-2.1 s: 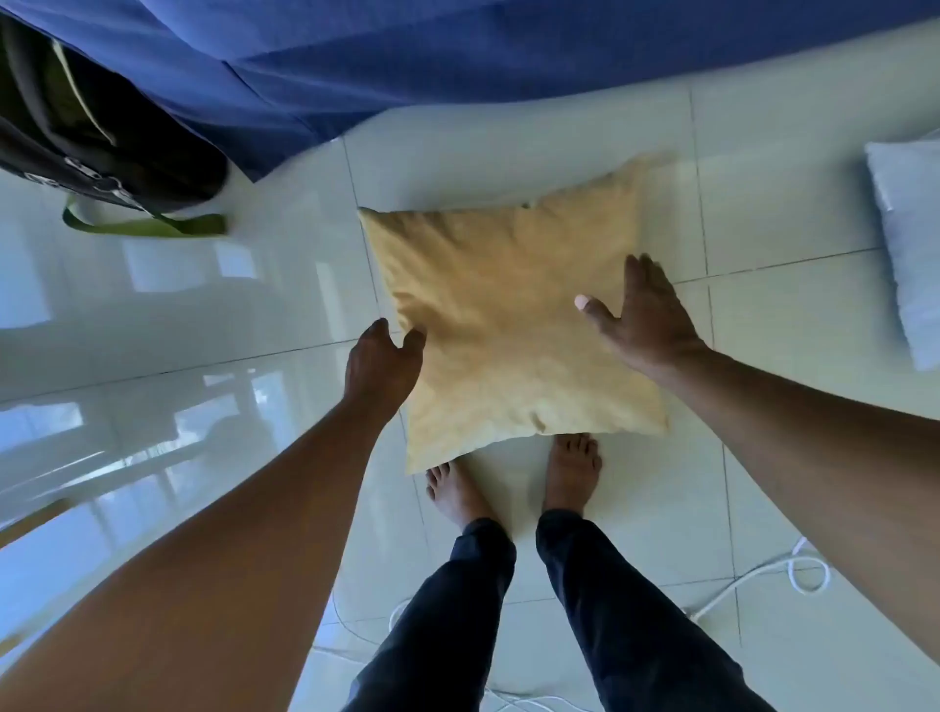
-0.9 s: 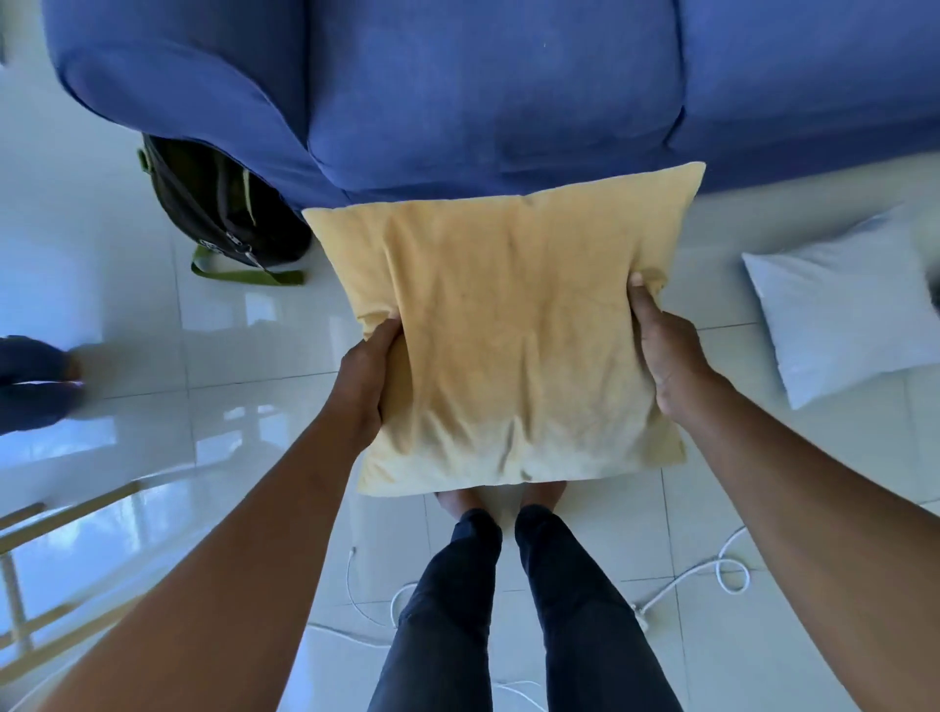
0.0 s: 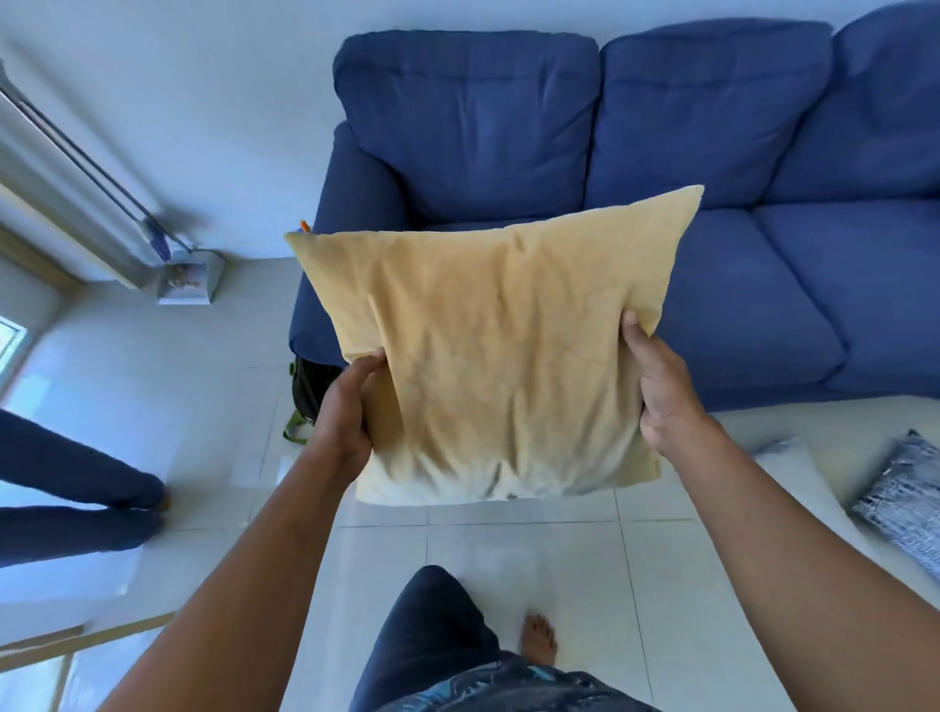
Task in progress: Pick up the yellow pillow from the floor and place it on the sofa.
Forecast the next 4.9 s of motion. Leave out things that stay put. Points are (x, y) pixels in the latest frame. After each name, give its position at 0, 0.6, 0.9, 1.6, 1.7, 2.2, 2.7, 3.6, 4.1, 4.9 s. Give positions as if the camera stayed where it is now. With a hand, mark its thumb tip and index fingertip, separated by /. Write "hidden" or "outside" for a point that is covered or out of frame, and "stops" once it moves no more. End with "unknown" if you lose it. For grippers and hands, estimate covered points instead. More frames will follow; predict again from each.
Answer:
yellow pillow: (504, 357) (475, 197) (477, 151) (489, 111) (489, 106) (485, 135) (481, 121) (479, 119) (477, 121) (461, 226)
left hand: (389, 352)/(403, 347) (388, 207)/(392, 208) (395, 171)/(397, 167) (425, 133)/(417, 127) (426, 132)/(416, 126) (431, 159)/(420, 159) (411, 101)/(411, 97) (401, 100)/(399, 99) (409, 117)/(403, 128) (592, 177)/(587, 180)
right hand: (622, 303)/(603, 313) (567, 137)/(572, 164) (559, 101)/(568, 131) (546, 81)/(551, 103) (543, 80)/(548, 101) (529, 132)/(538, 145) (546, 96)/(550, 97) (557, 104)/(561, 106) (553, 109)/(561, 130) (668, 201)/(706, 211)

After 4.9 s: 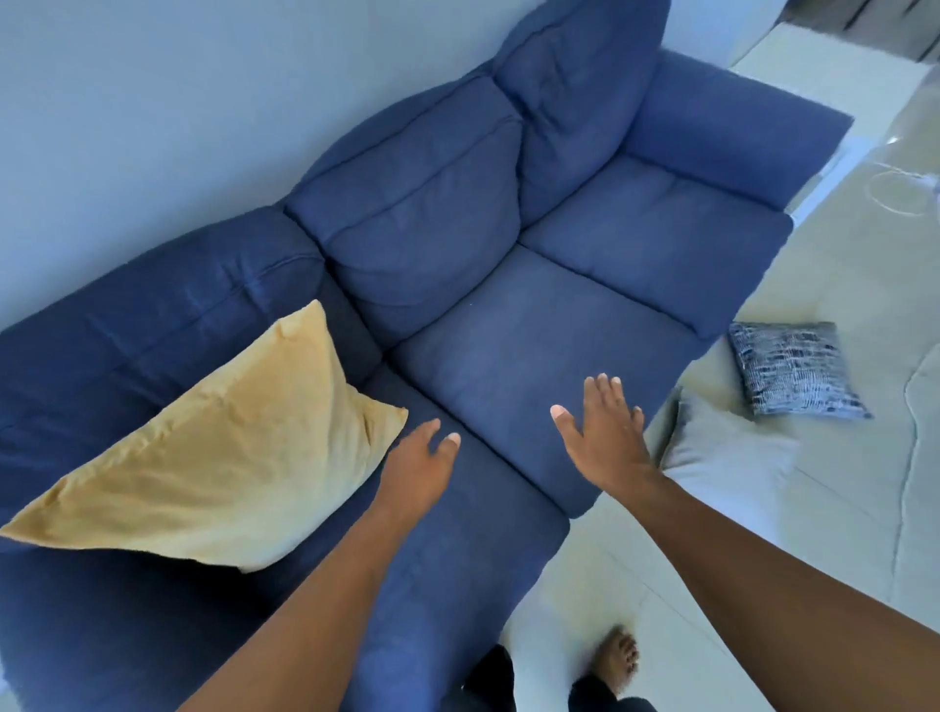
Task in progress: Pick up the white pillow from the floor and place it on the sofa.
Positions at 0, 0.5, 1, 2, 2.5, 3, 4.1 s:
white pillow: (730, 467) (730, 467) (730, 467) (730, 467) (730, 467) (750, 460) (901, 334)
left hand: (450, 432)/(433, 417) (750, 449)/(710, 398) (835, 448)/(802, 396) (763, 420)/(741, 402) (716, 433)/(690, 430) (746, 420)/(731, 426) (864, 286)/(837, 298)
right hand: (560, 405)/(594, 378) (850, 464)/(878, 442) outside (830, 445)/(848, 448) (766, 457)/(783, 473) (815, 447)/(801, 465) outside

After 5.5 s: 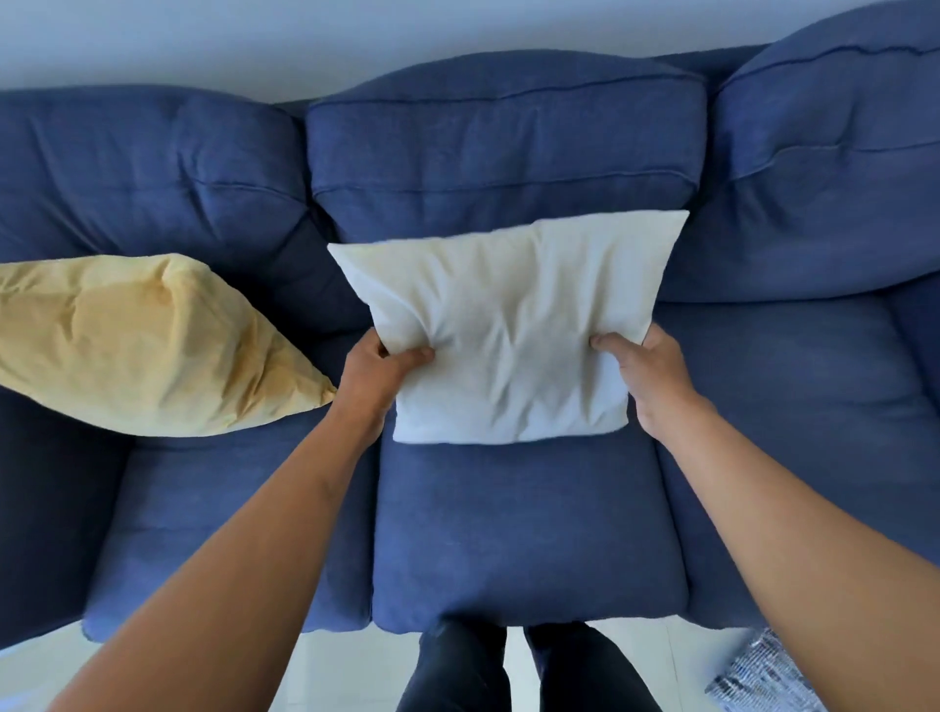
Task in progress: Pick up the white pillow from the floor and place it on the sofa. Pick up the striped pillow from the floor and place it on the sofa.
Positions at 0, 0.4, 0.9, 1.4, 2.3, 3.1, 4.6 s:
white pillow: (511, 330) (501, 302) (498, 296) (496, 295) (500, 314) stops
black and white striped pillow: (764, 681) (764, 681) (764, 681) (764, 681) (764, 681) (764, 681) (750, 657)
left hand: (431, 353)/(418, 325) (438, 325)/(418, 306) (404, 256)/(404, 249) (379, 254)/(380, 260) (774, 546)/(765, 480) outside (872, 694)/(853, 673)
right hand: (592, 336)/(596, 318) (566, 326)/(573, 309) (578, 252)/(589, 241) (610, 249)/(615, 244) (891, 628)/(913, 620) outside outside

